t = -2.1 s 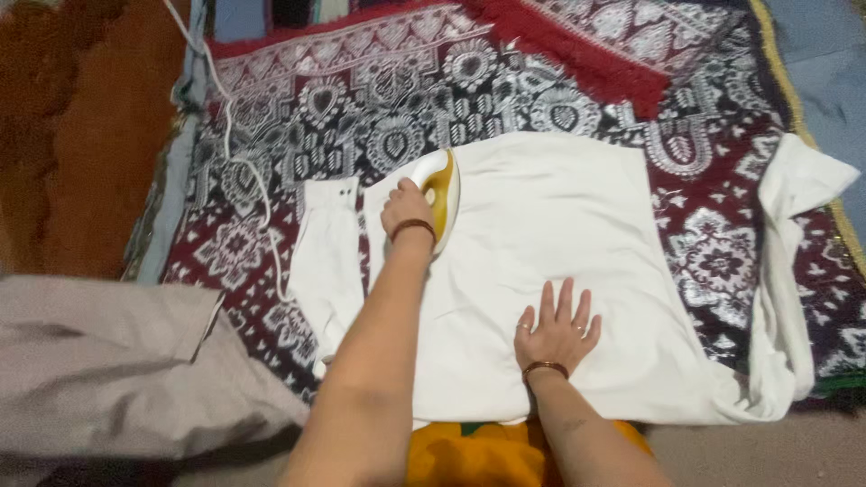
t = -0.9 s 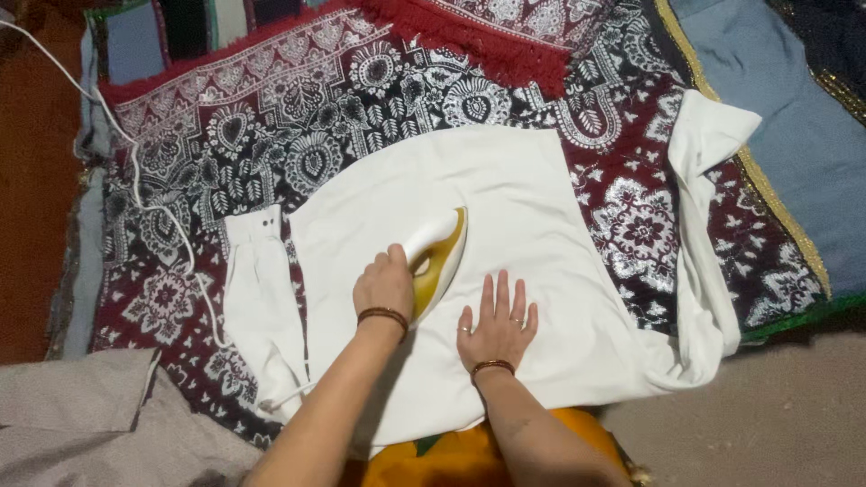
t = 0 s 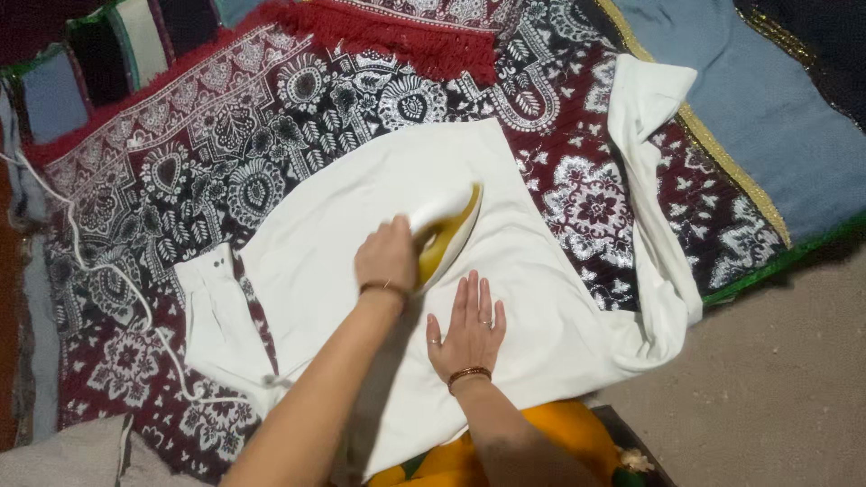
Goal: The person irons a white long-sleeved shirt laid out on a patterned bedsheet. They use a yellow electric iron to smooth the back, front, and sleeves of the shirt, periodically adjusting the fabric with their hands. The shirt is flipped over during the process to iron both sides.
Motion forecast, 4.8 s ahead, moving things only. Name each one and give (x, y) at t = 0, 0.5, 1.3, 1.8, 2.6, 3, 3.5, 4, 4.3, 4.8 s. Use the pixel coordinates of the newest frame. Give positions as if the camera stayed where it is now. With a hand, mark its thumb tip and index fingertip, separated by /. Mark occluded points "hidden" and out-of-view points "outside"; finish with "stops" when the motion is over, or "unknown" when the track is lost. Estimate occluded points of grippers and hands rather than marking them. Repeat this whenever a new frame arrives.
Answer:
yellow and white electric iron: (438, 238) (451, 229) (444, 298) (514, 279) (474, 205) (428, 254) (447, 186) (412, 191) (408, 212) (361, 202)
left hand: (410, 236)/(403, 235) (428, 216)/(420, 209) (426, 304)/(413, 286) (491, 268)/(480, 259) (446, 196)/(444, 189) (403, 269)/(397, 261) (427, 179)/(421, 172) (386, 185)/(382, 182) (382, 206)/(379, 201) (332, 202)/(327, 197)
right hand: (434, 316)/(467, 277) (450, 300)/(476, 264) (571, 269)/(590, 237) (574, 270)/(599, 238) (486, 263)/(520, 232) stops

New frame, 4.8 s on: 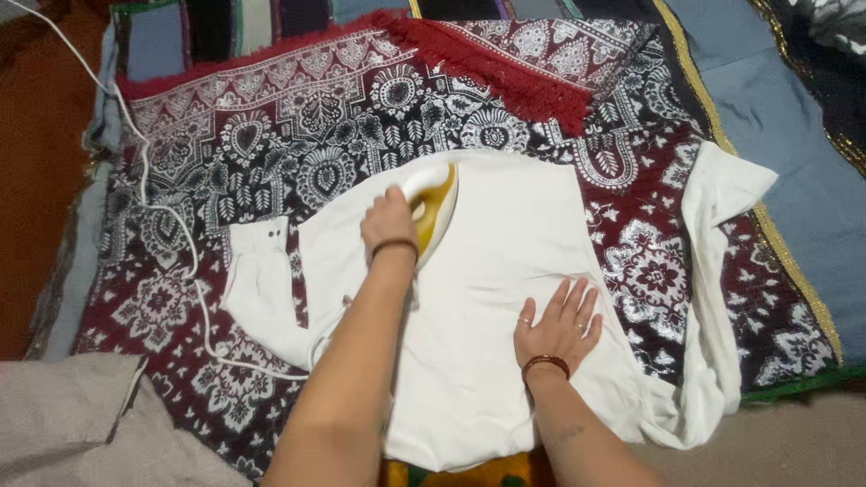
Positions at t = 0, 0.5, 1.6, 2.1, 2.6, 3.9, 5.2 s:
yellow and white electric iron: (424, 212) (389, 295) (363, 221) (360, 288) (355, 244) (384, 262) (364, 279)
left hand: (398, 205)/(394, 200) (366, 290)/(362, 286) (337, 215)/(334, 212) (336, 285)/(328, 285) (310, 233)/(317, 233) (296, 196)/(292, 199) (286, 194)/(290, 196)
right hand: (531, 303)/(571, 280) (535, 300)/(575, 279) (537, 301)/(575, 277) (494, 299)/(533, 274) (349, 209)/(360, 223) (371, 248)/(400, 254) (352, 271)/(377, 260)

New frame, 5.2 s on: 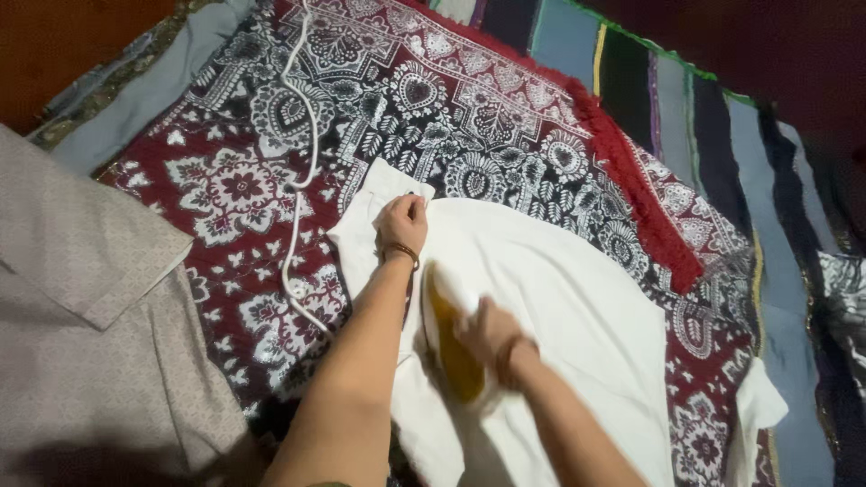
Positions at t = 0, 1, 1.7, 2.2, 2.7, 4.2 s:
yellow and white electric iron: (461, 331) (514, 311) (560, 357) (589, 327) (629, 372) outside
left hand: (421, 200)/(421, 202) (472, 257)/(467, 231) (514, 292)/(498, 258) (528, 313)/(517, 277) (578, 356)/(554, 311) outside/(530, 476)
right hand: (461, 319)/(481, 320) (518, 286)/(535, 300) (562, 336)/(574, 349) (599, 304)/(608, 310) (638, 344)/(646, 362) outside/(630, 464)

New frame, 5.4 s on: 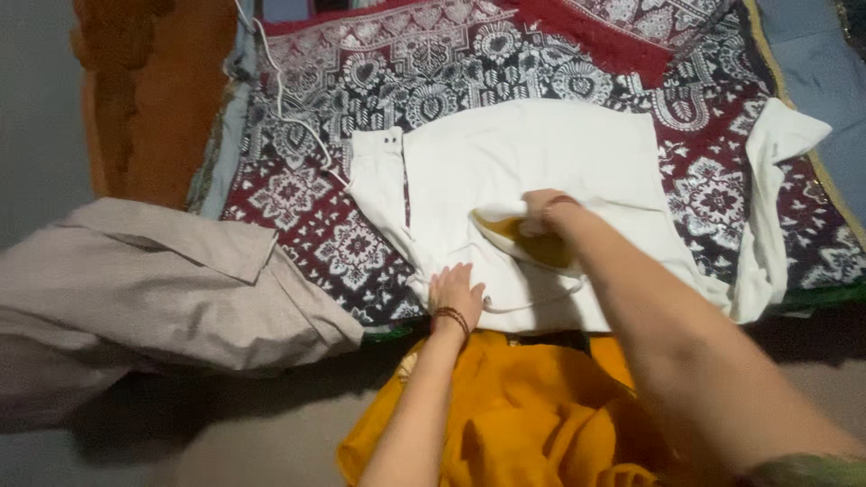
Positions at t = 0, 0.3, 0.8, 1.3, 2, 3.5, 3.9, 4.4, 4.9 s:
yellow and white electric iron: (526, 239) (462, 240) (456, 227) (580, 218) (622, 223) (572, 209) (503, 215) (498, 226) (461, 171)
left hand: (482, 284)/(467, 263) (471, 227)/(460, 223) (461, 204)/(435, 190) (584, 208)/(589, 183) (618, 217)/(632, 194) (573, 203)/(573, 172) (503, 201)/(488, 176) (499, 213)/(485, 186) (459, 157)/(442, 135)
right hand: (527, 234)/(527, 205) (464, 196)/(474, 214) (582, 257)/(626, 236) (599, 259)/(638, 235) (602, 254)/(644, 234) (596, 261)/(618, 234) (596, 259)/(609, 235) stops

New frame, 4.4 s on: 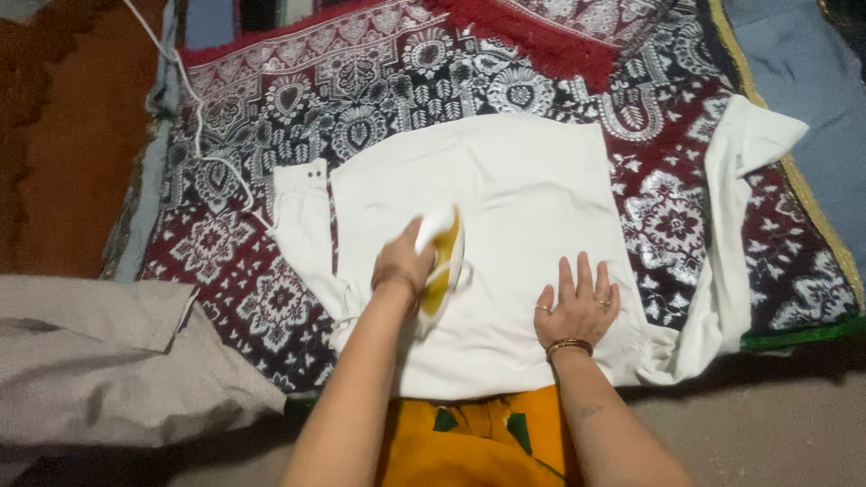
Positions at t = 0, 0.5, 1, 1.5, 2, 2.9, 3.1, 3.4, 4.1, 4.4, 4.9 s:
yellow and white electric iron: (436, 264) (393, 202) (373, 251) (365, 283) (345, 205) (388, 216) (393, 240) (416, 167) (433, 169) (443, 203) (417, 232)
left hand: (432, 250)/(418, 218) (387, 189)/(367, 165) (365, 236)/(343, 217) (361, 265)/(348, 243) (339, 187)/(321, 175) (383, 205)/(368, 182) (389, 230)/(373, 204) (412, 143)/(397, 125) (435, 136)/(420, 140) (441, 167)/(423, 168) (387, 243)/(373, 221)
right hand: (548, 290)/(562, 261) (550, 292)/(563, 263) (548, 291)/(561, 264) (505, 268)/(521, 251) (430, 289)/(443, 258) (428, 292)/(440, 259) (428, 292)/(441, 259) (428, 291)/(440, 259) (429, 295)/(453, 261) (441, 280)/(468, 249) (410, 214)/(427, 210)

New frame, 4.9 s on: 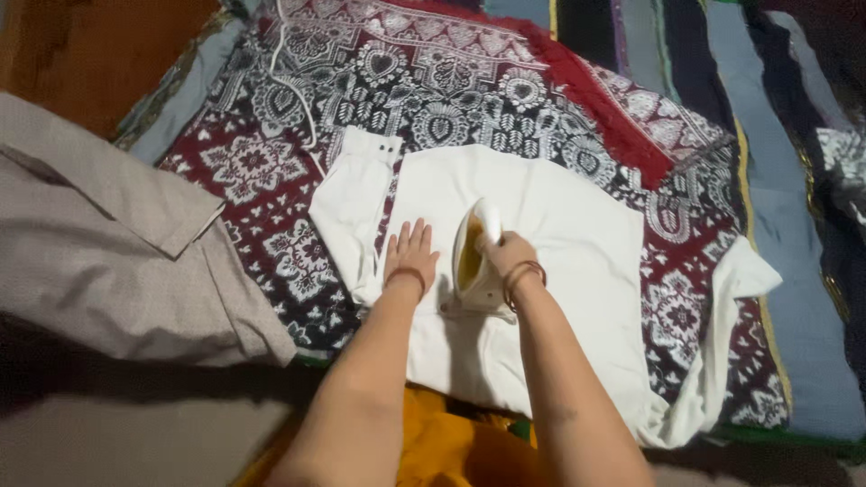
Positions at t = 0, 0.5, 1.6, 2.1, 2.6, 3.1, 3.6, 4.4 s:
yellow and white electric iron: (483, 256) (510, 263) (605, 321) (610, 232) (639, 333) (640, 235) (616, 297) (564, 286)
left hand: (438, 251)/(427, 223) (441, 248)/(428, 220) (490, 244)/(472, 217) stops
right hand: (489, 238)/(497, 240) (506, 250)/(534, 251) (598, 307)/(616, 314) (596, 201)/(632, 224) (633, 300)/(662, 330) (630, 203)/(654, 227) (610, 262)/(635, 292) (550, 262)/(579, 283)

